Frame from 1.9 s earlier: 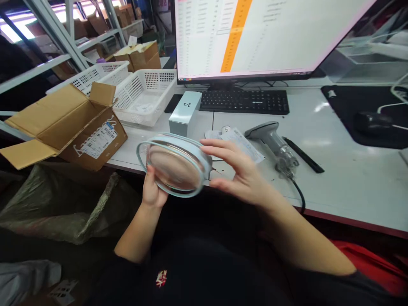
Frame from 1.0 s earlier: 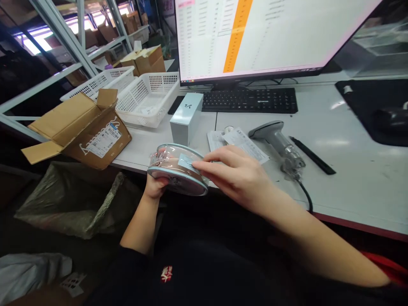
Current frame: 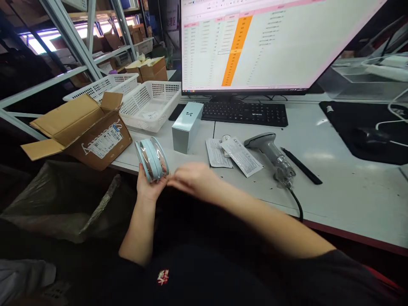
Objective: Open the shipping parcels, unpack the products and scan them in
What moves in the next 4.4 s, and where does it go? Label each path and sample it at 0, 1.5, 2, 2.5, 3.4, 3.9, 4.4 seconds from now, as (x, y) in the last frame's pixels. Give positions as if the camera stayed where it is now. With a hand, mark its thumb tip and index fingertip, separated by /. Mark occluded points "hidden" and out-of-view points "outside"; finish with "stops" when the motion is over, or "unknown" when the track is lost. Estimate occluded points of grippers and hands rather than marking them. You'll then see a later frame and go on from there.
clear oval zip case with blue trim: (152, 159) hidden (188, 157) (188, 147) (179, 146) (178, 151) (176, 161)

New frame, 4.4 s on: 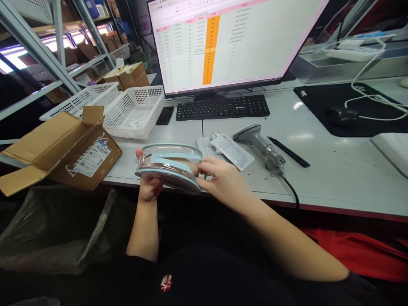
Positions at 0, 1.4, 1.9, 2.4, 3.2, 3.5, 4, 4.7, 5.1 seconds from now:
clear oval zip case with blue trim: (170, 167) (153, 154) stops
beige adhesive bra: hidden (194, 179) (202, 178) (202, 197) (158, 210) (166, 205) (172, 196) (176, 187) (176, 184)
small clear plastic film: hidden hidden (203, 212) hidden hidden (206, 222) (221, 220) (205, 194) (216, 199)
left hand: (158, 174)/(139, 152) (170, 166)/(185, 161) (183, 172)/(186, 161) (154, 194)/(179, 184) (157, 195)/(174, 184) (162, 189)/(180, 184) (167, 174)/(184, 167) (163, 163)/(184, 161) (163, 166)/(185, 163)
right hand: (191, 175)/(197, 175) (208, 172)/(222, 178) (220, 173)/(225, 171) unknown

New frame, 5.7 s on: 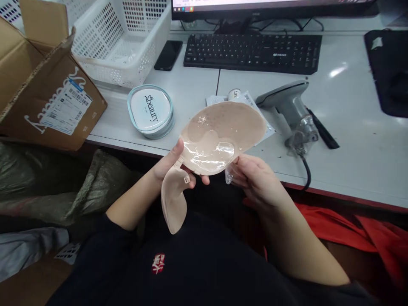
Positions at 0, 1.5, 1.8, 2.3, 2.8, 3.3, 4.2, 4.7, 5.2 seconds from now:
beige adhesive bra: (207, 151) hidden (191, 146) (190, 150) (179, 128) (183, 125) (228, 170) (201, 156) (199, 149)
small clear plastic film: (230, 173) (202, 150) (190, 174) (228, 182) (225, 162) hidden hidden hidden hidden
right hand: (236, 156)/(228, 174) (205, 157)/(200, 151) (186, 181)/(182, 173) (239, 186)/(239, 182) (227, 168)/(231, 162) (191, 181)/(190, 160) (230, 158)/(214, 155) (229, 157)/(216, 146) (220, 159)/(203, 158)

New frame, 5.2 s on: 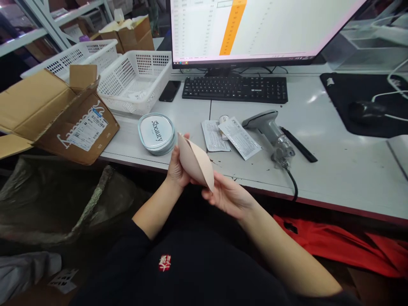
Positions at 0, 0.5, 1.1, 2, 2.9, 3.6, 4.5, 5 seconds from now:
clear oval zip case with blue trim: (157, 134) (157, 134) (155, 138) (171, 141) (180, 140) (176, 149) (163, 139) (185, 144)
beige adhesive bra: (196, 162) (203, 158) (210, 132) (182, 138) (175, 136) hidden hidden hidden
right hand: (213, 170)/(200, 170) (197, 173)/(212, 149) (215, 141)/(222, 126) (193, 142)/(185, 131) (192, 151)/(184, 152) (191, 161)/(187, 163) (179, 154)/(181, 157) (185, 159)/(190, 163)

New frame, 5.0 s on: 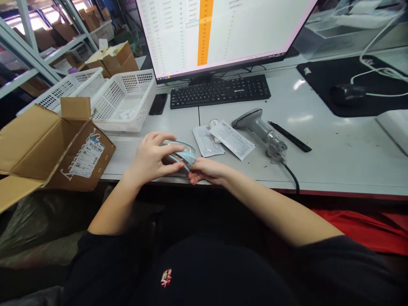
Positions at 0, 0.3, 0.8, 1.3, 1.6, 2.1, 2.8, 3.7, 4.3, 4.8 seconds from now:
clear oval zip case with blue trim: (178, 156) (186, 160) (175, 157) (185, 162) (167, 160) (154, 147) (150, 140) (145, 143) stops
black computer mouse: (347, 94) (347, 94) (347, 94) (347, 94) (347, 94) (340, 86) (347, 90) (352, 86) (347, 87) (348, 87)
left hand: (183, 162)/(182, 149) (193, 171)/(194, 147) (188, 170)/(158, 134) (187, 172)/(170, 138) (168, 163)/(163, 142) (162, 140)/(155, 134) (166, 138)/(167, 129) (193, 119)/(191, 114) (199, 106)/(203, 102) (196, 108)/(199, 106)
right hand: (182, 170)/(187, 174) (193, 168)/(204, 175) (184, 162)/(180, 169) (168, 137)/(166, 141) (224, 93)/(217, 87) (323, 85)/(332, 83) (337, 87)/(348, 86) (340, 86)/(351, 84) (340, 83)/(351, 83) (341, 82)/(350, 83)

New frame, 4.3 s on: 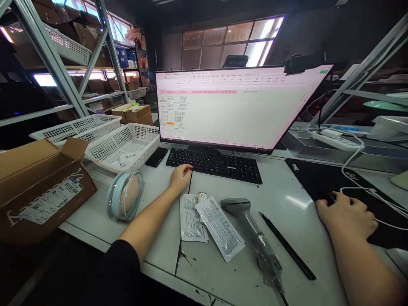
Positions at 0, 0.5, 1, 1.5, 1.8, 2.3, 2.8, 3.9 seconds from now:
left hand: (190, 172)/(194, 170) (187, 172)/(191, 171) (187, 173)/(191, 172) (189, 169)/(186, 178) stops

